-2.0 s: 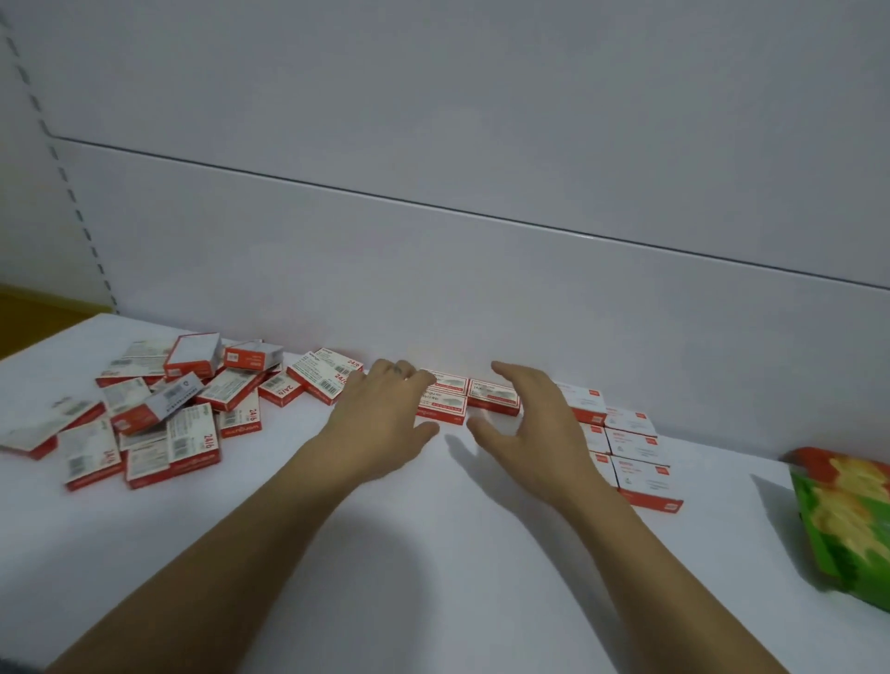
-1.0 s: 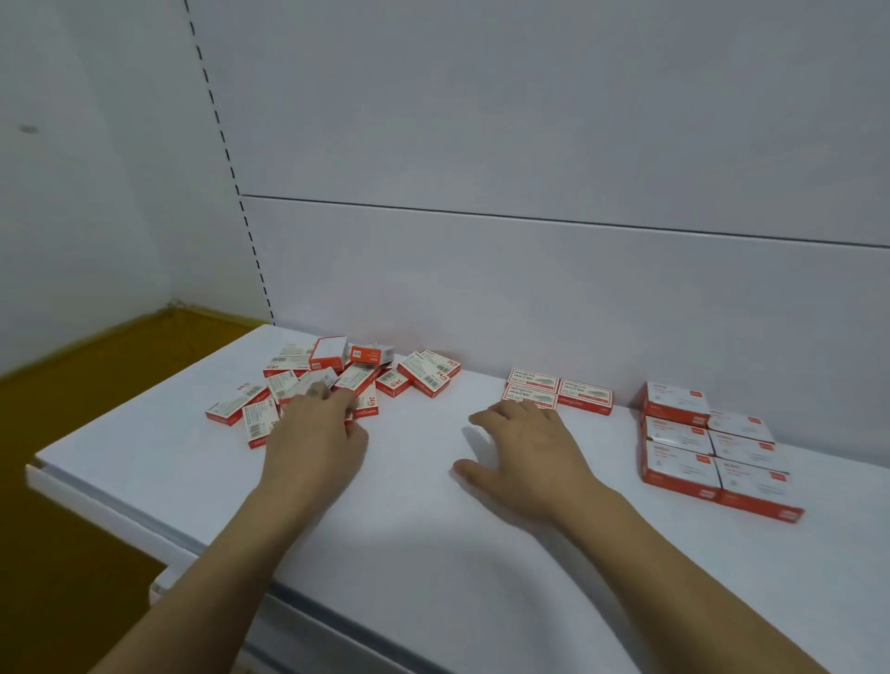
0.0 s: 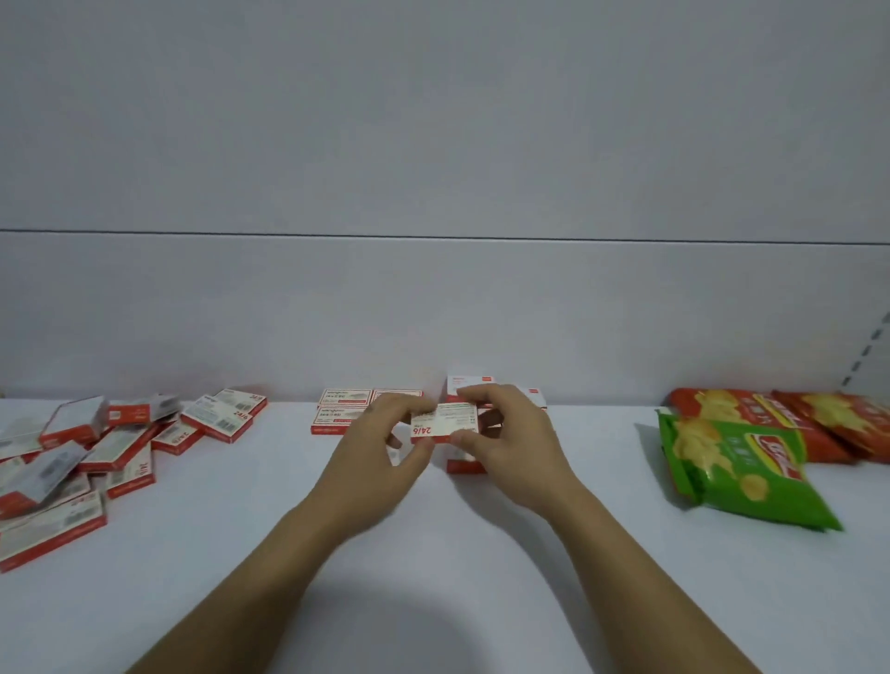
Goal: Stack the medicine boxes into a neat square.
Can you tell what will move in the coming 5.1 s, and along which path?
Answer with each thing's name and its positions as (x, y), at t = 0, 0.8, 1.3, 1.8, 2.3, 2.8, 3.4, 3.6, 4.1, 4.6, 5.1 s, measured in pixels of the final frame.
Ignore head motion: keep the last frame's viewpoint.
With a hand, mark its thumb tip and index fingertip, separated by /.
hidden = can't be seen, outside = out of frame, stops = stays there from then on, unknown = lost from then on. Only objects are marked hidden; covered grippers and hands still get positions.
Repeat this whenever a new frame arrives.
flat red and white printed box: (444, 421) (410, 420) (417, 440) (406, 465) (397, 435) (409, 421) (406, 421) (403, 422) stops
left hand: (429, 440)/(437, 407) (383, 414)/(392, 401) (393, 427)/(394, 404) (441, 479)/(431, 424) (399, 456)/(399, 407) (402, 421)/(403, 400) (397, 419)/(398, 395) (392, 423)/(393, 390) (326, 433)/(316, 389) (146, 494)/(123, 444) outside
right hand: (453, 435)/(456, 396) (438, 421)/(434, 389) (416, 465)/(425, 414) (422, 444)/(433, 430) (440, 430)/(439, 418) (460, 439)/(467, 400) (462, 453)/(469, 425) (462, 455)/(469, 428) (387, 446)/(404, 384) (174, 495)/(190, 431) (44, 539)/(58, 501)

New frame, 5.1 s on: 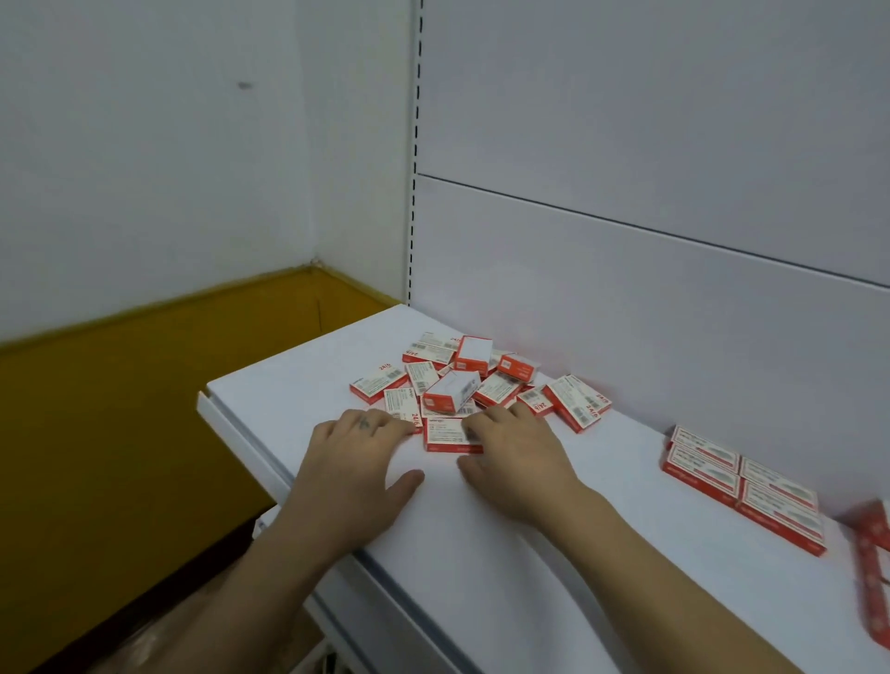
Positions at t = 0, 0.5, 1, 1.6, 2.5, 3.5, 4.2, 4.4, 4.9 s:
flat red and white printed box: (453, 435) (474, 449) (712, 487) (878, 563) (819, 450) (758, 464) (746, 478) (741, 474) (722, 478)
left hand: (430, 463)/(418, 413) (465, 465)/(450, 406) (680, 511)/(687, 422) (842, 581)/(860, 529) (842, 501)/(853, 452) (733, 488)/(747, 425) (741, 519)/(758, 448) (715, 493)/(740, 445) (698, 493)/(713, 447)
right hand: (455, 445)/(459, 416) (480, 465)/(478, 425) (717, 515)/(715, 457) (881, 598)/outside (822, 445)/(777, 433) (749, 499)/(781, 431) (765, 489)/(761, 462) (763, 491)/(773, 466) (762, 503)/(749, 464)

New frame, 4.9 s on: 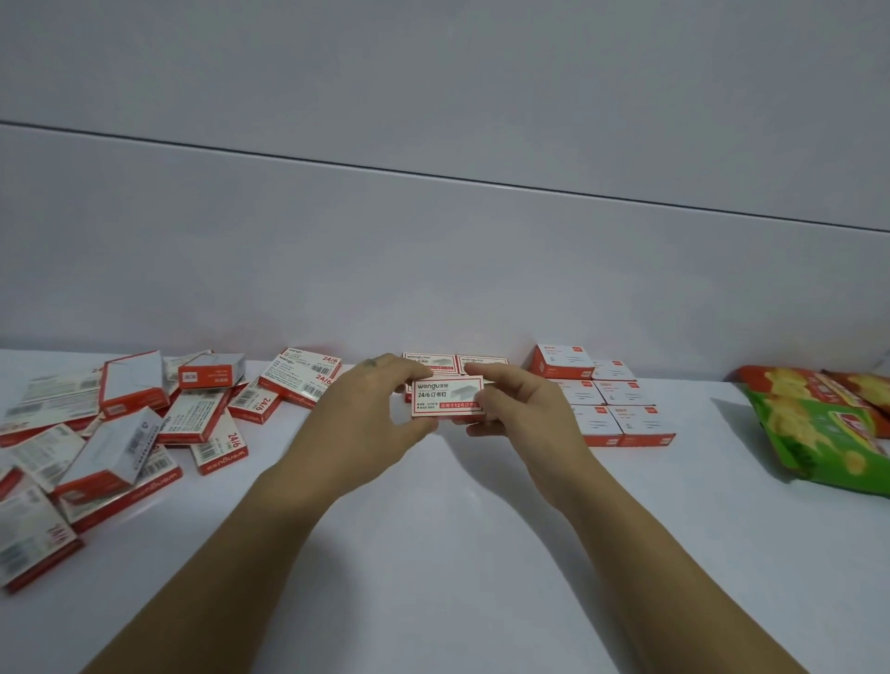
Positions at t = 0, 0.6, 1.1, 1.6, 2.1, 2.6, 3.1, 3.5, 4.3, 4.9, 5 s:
flat red and white printed box: (448, 396) (429, 412) (439, 410) (431, 411) stops
thick white box with red sides: (110, 454) (110, 454) (110, 454) (110, 454) (110, 454) (110, 454) (176, 430) (391, 375) (413, 407) (437, 409) (434, 409)
left hand: (437, 414)/(434, 366) (426, 422)/(412, 379) (437, 413)/(429, 387) (433, 423)/(426, 376) (268, 443)/(246, 378) (150, 473)/(92, 429) (184, 432)/(172, 399) (392, 394)/(396, 330) (430, 435)/(420, 359) (447, 441)/(428, 376) (446, 440)/(426, 375)
right hand: (480, 394)/(462, 366) (528, 363)/(516, 339) (527, 366)/(519, 340) (485, 395)/(497, 343) (375, 434)/(380, 356) (204, 482)/(205, 396) (258, 467)/(256, 380) (409, 411)/(415, 326) (414, 419)/(424, 374) (474, 409)/(438, 378) (469, 409)/(437, 382)

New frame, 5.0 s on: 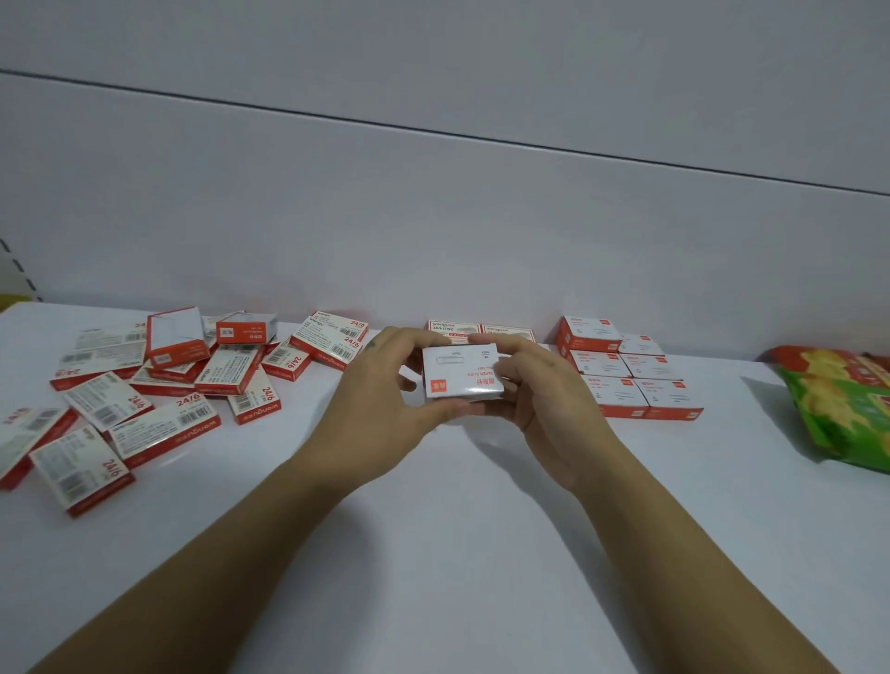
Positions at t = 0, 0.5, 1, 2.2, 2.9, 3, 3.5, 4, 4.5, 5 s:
thick white box with red sides: (462, 371) (462, 360) (474, 363) (639, 315) (629, 336) (633, 336) stops
left hand: (474, 400)/(456, 337) (451, 377)/(450, 308) (483, 395)/(478, 327) (604, 350)/(597, 317) (627, 363)/(601, 330) (626, 364)/(599, 330) (600, 354)/(579, 315) (401, 386)/(358, 335) (132, 466)/(59, 417) (143, 458)/(56, 411)
right hand: (497, 373)/(465, 346) (478, 375)/(485, 358) (480, 356)/(454, 337) (650, 330)/(655, 293) (654, 343)/(645, 332) (658, 345)/(646, 334) (628, 342)/(632, 285) (453, 378)/(452, 287) (220, 471)/(216, 363) (170, 485)/(174, 390)

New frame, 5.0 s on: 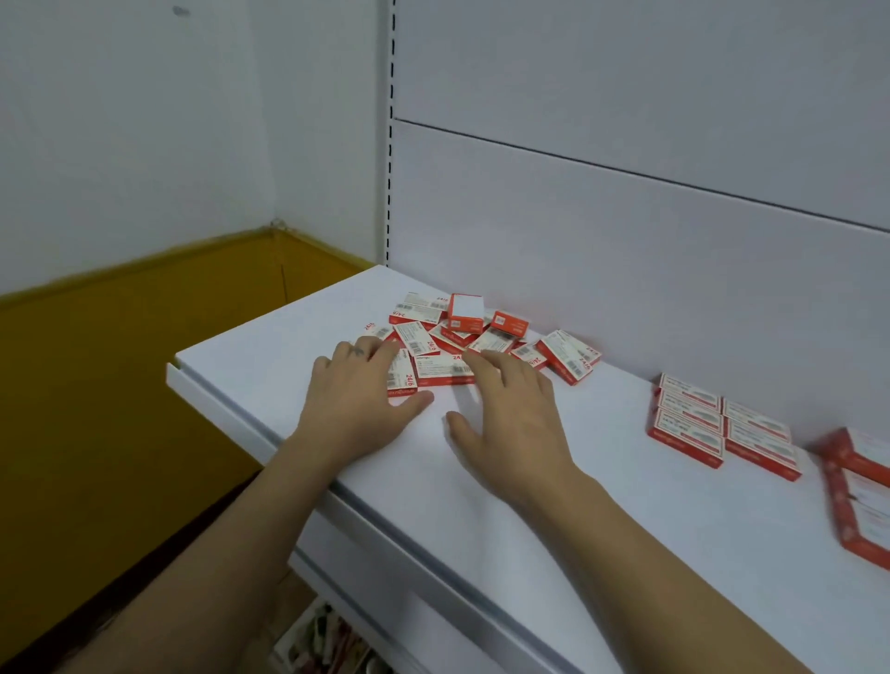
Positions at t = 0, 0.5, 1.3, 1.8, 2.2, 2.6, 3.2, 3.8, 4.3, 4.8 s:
flat red and white printed box: (399, 372) (402, 384) (456, 358) (713, 416) (789, 445) (774, 459) (758, 420) (744, 459) (799, 455) (784, 457)
left hand: (430, 384)/(395, 335) (428, 398)/(395, 334) (478, 396)/(459, 311) (726, 466)/(744, 365) (799, 493)/(821, 400) (793, 506)/(808, 418) (744, 391)/(737, 390) (760, 411)/(766, 386) (767, 443)/(771, 418) (716, 424)/(719, 386)
right hand: (445, 406)/(467, 346) (447, 416)/(469, 355) (501, 376)/(515, 322) (741, 438)/(744, 389) (828, 457)/(820, 419) (794, 458)/(793, 434) (804, 452)/(819, 428) (758, 458)/(767, 419) (812, 461)/(848, 431) (784, 473)/(797, 438)

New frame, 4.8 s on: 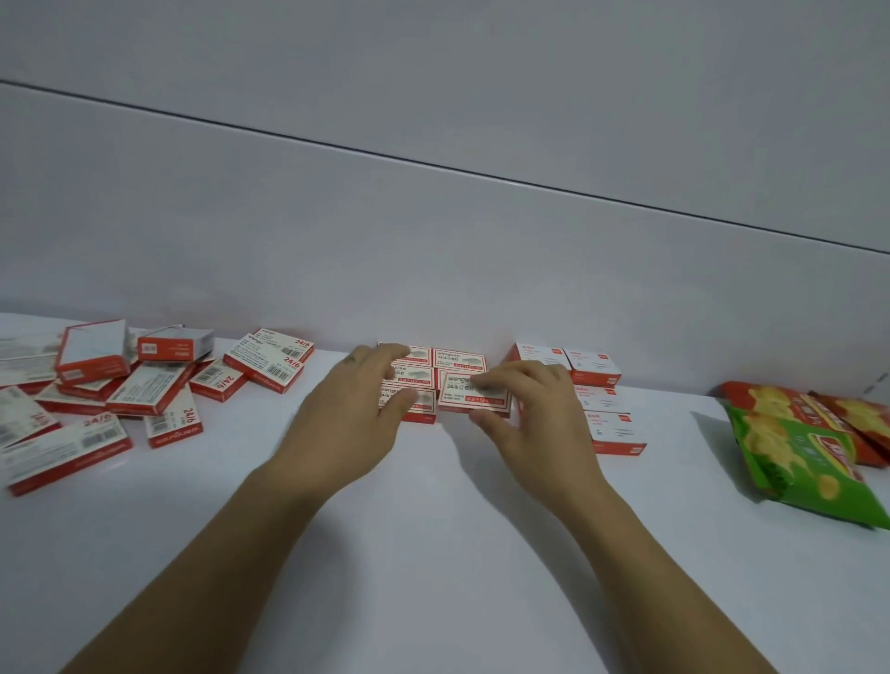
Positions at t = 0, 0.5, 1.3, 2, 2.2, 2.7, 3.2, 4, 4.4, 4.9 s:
flat red and white printed box: (473, 392) (456, 406) (462, 407) (467, 407) (467, 407) (467, 407) hidden hidden hidden hidden
flat red and white printed box: (263, 363) (263, 363) (263, 363) (244, 360) (242, 361) (264, 355) (483, 396) (521, 448) (512, 440) (525, 456)
left hand: (412, 386)/(409, 347) (408, 402)/(403, 394) (356, 417)/(345, 368) (126, 467)/(65, 410) (161, 451)/(113, 396) (236, 426)/(187, 345) (470, 425)/(460, 367) (533, 481)/(529, 430) (512, 472)/(492, 413) (519, 436)/(517, 426)
right hand: (473, 408)/(474, 373) (468, 408)/(457, 402) (400, 400)/(403, 342) (260, 392)/(261, 370) (261, 381)/(260, 362) (294, 374)/(280, 344) (501, 413)/(490, 372) (512, 474)/(506, 402) (537, 424)/(513, 420) (515, 476)/(502, 398)

